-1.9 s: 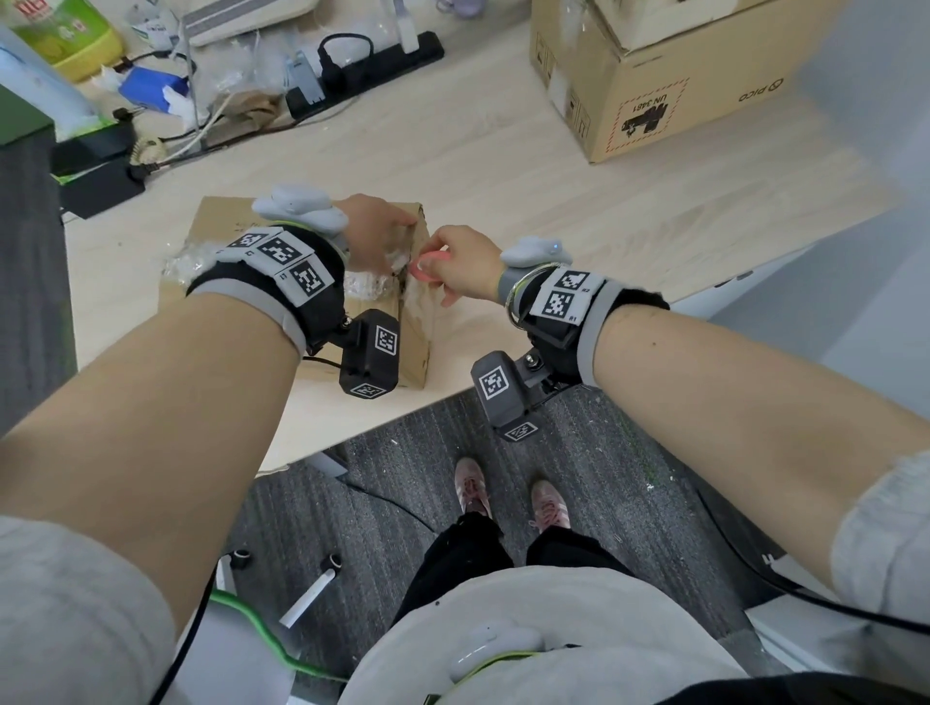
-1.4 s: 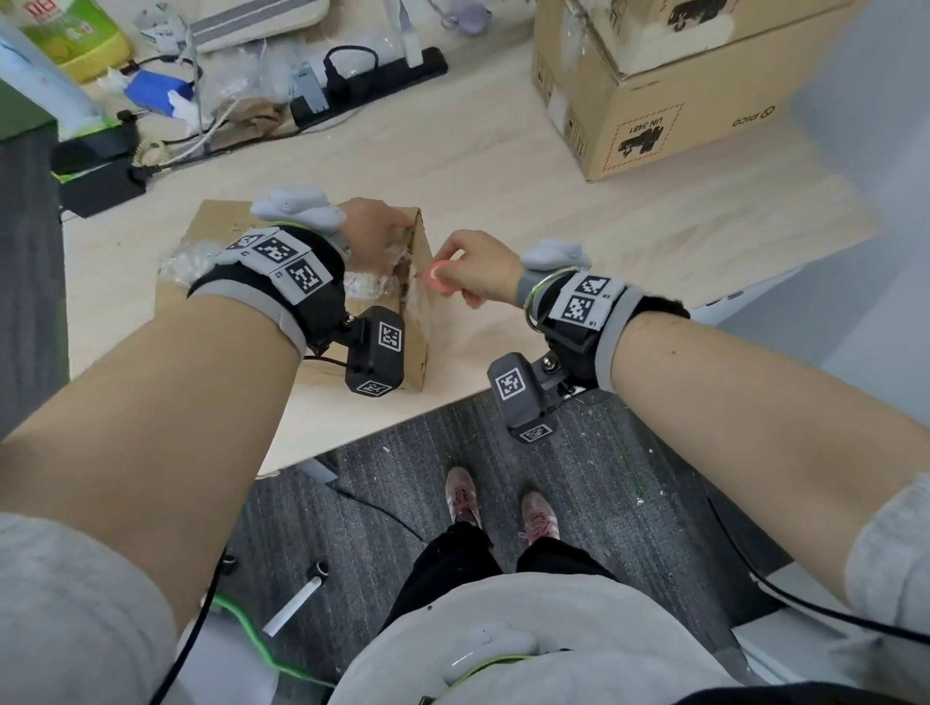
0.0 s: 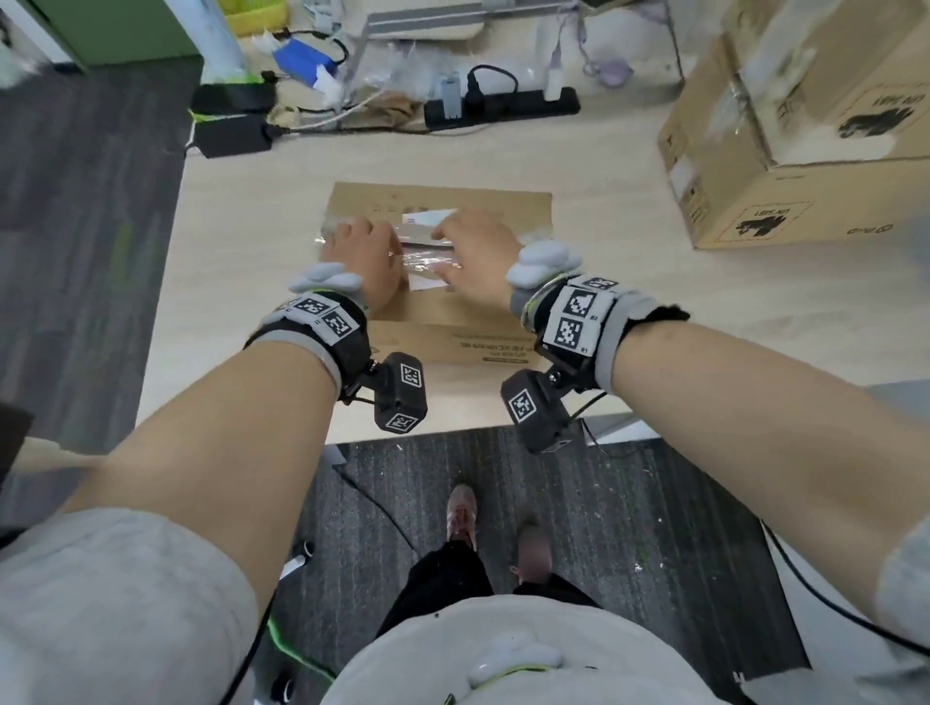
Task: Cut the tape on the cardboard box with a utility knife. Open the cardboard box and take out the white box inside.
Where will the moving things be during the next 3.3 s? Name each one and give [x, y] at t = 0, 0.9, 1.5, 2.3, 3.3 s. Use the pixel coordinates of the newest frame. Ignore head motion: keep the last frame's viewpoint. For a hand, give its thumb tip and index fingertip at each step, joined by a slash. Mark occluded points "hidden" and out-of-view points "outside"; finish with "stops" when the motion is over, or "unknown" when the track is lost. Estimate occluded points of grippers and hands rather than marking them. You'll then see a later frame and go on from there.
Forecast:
brown cardboard box: [436, 269] [443, 266] [472, 290] [464, 313] [463, 292]
left hand: [396, 252]/[393, 250] [415, 274]/[377, 247] [413, 355]/[394, 352] [417, 378]/[411, 370] [384, 203]/[377, 177]
right hand: [436, 260]/[436, 233] [436, 320]/[448, 252] [507, 342]/[482, 318] [517, 354]/[531, 349] [476, 187]/[470, 143]

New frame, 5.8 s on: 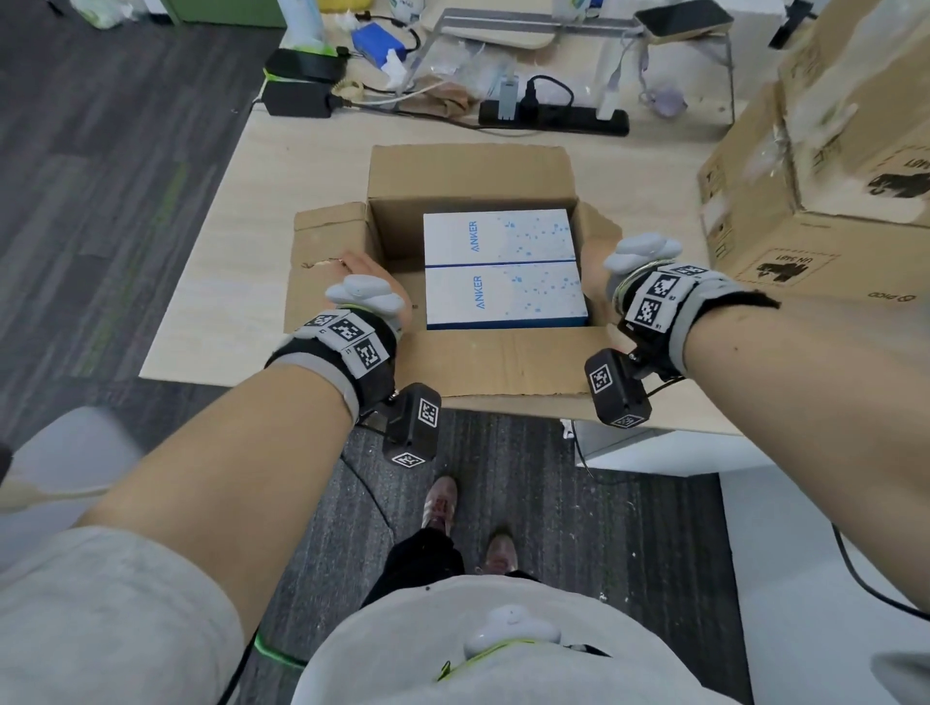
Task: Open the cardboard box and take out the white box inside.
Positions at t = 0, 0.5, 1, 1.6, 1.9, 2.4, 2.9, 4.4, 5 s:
pair of white and blue Anker boxes: [498, 237] [498, 237] [494, 233] [490, 238] [490, 240] [474, 191] [356, 91] [297, 113] [298, 113]

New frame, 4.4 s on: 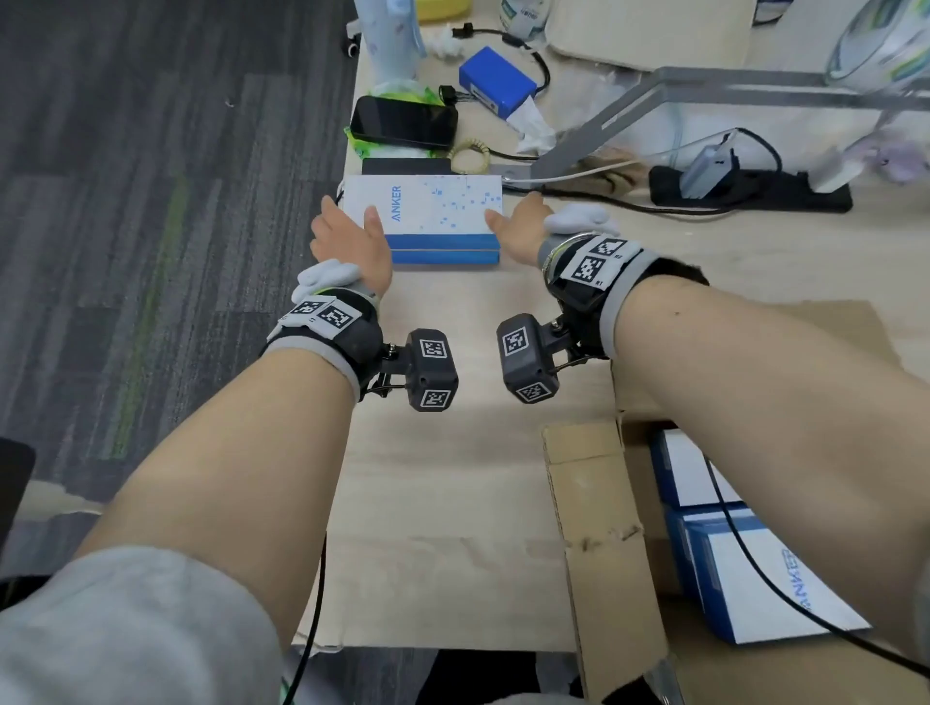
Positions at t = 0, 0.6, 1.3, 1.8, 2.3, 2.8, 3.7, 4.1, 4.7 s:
pair of white and blue Anker boxes: [770, 574] [770, 574] [770, 574] [783, 532] [800, 523] [748, 390] [440, 279] [427, 286] [429, 279]
left hand: [364, 206]/[322, 199] [550, 297]/[545, 290] [759, 554]/[763, 616] unknown
right hand: [495, 205]/[538, 206] [724, 293]/[726, 322] [923, 558]/outside [895, 557]/[910, 534] outside [925, 422]/outside [490, 273]/[535, 258] [468, 287]/[499, 280] [509, 285]/[518, 286]

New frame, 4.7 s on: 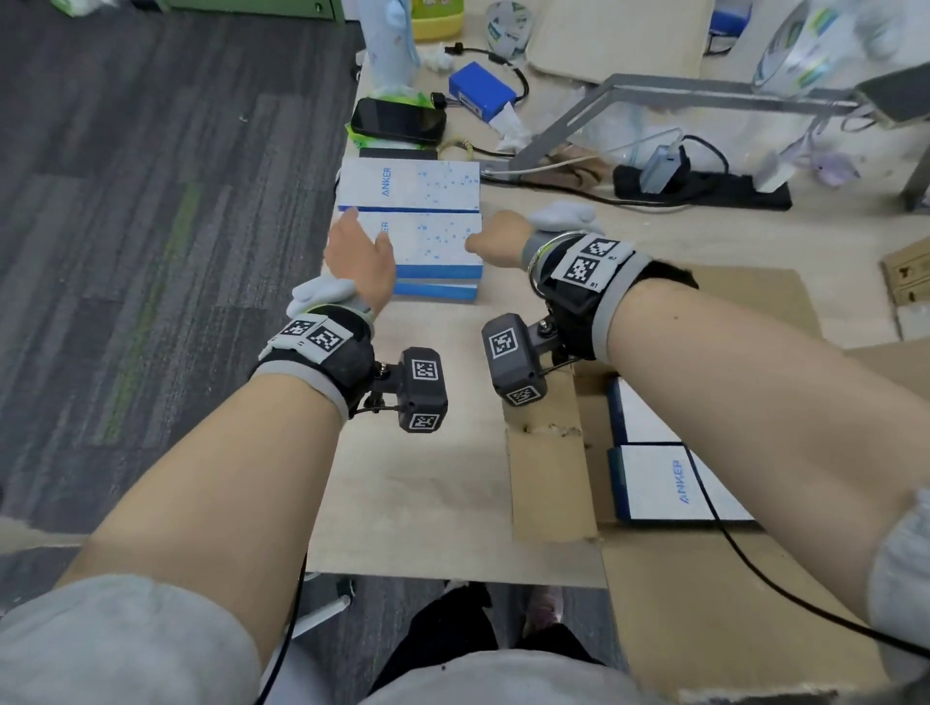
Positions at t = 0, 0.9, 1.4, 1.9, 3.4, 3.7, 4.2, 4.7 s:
white and blue Anker box: [680, 484] [680, 484] [688, 470] [698, 409] [679, 305] [549, 211] [418, 143] [406, 157]
white and blue Anker box: [642, 414] [642, 414] [642, 414] hidden [679, 369] [550, 279] [423, 201] [409, 205]
left hand: [376, 229]/[349, 209] [656, 438]/[656, 468] unknown
right hand: [477, 241]/[487, 247] [780, 392]/[811, 430] [761, 489]/[772, 475] [778, 417]/[790, 412] [756, 311]/[818, 305] [613, 210]/[672, 208] [474, 145]/[517, 138] [453, 164]/[487, 155]

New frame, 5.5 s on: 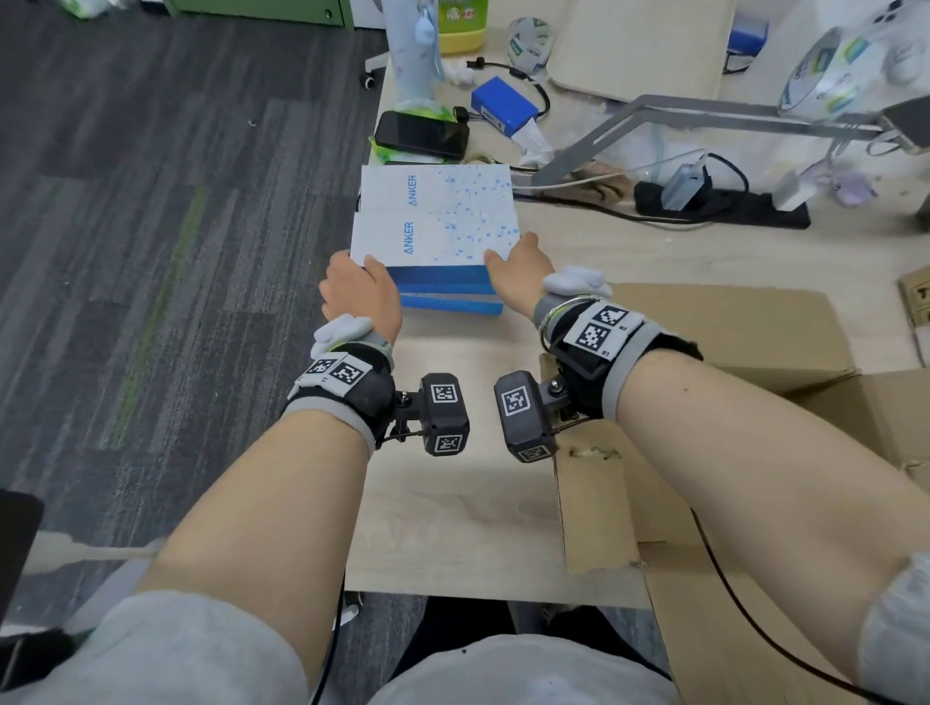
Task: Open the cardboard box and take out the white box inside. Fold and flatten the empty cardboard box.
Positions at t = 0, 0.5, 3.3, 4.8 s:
brown cardboard box: [734, 458] [734, 458] [786, 454] [722, 423]
left hand: [362, 259]/[352, 262] [363, 254]/[351, 252] [698, 349]/[636, 360] [597, 496]/[568, 467]
right hand: [493, 249]/[518, 252] [489, 256]/[513, 255] outside [831, 517]/[824, 510]

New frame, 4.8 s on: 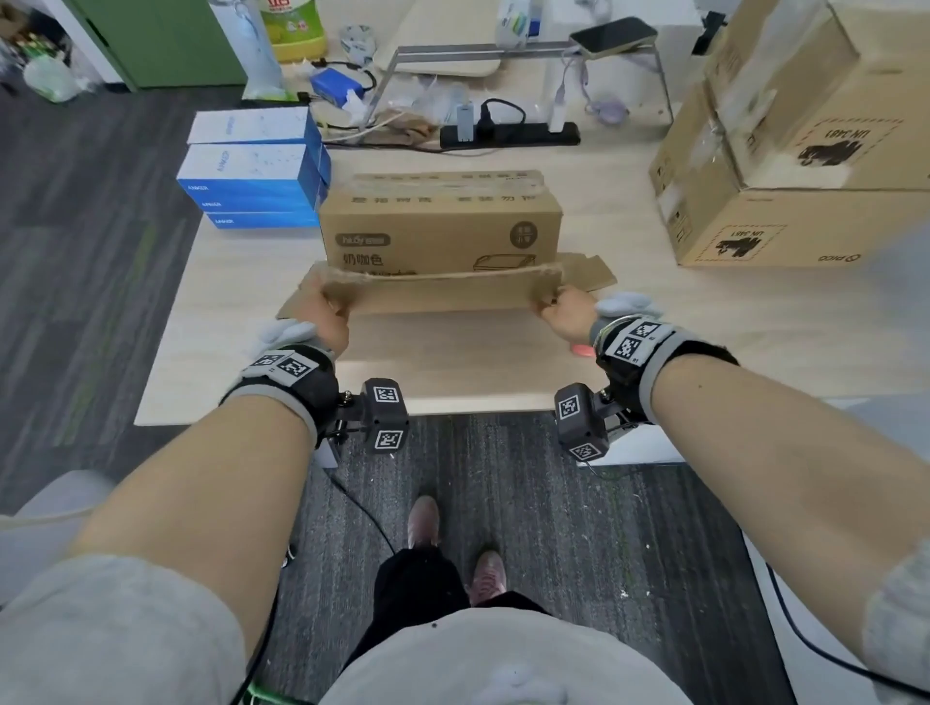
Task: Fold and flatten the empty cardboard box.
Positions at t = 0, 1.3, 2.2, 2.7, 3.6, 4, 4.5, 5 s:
brown cardboard box: [440, 244] [436, 261] [480, 277] [442, 258] [442, 271] [448, 266] [444, 262] [440, 264]
small pink utility knife: [581, 350] [592, 341] [575, 218] [485, 194] [435, 139] [417, 145] [424, 144] [416, 154]
left hand: [337, 297]/[321, 283] [481, 251]/[448, 219] [542, 296]/[522, 237] [458, 291]/[465, 213] [409, 176]/[406, 161] [409, 175]/[408, 173] [405, 171]/[406, 174] [402, 176]/[405, 181]
right hand: [533, 304]/[545, 311] [593, 339]/[606, 339] [572, 219]/[573, 216] [485, 202]/[487, 195] [438, 146]/[448, 153] [415, 151]/[427, 158] [423, 152]/[432, 160] [419, 160]/[431, 159]

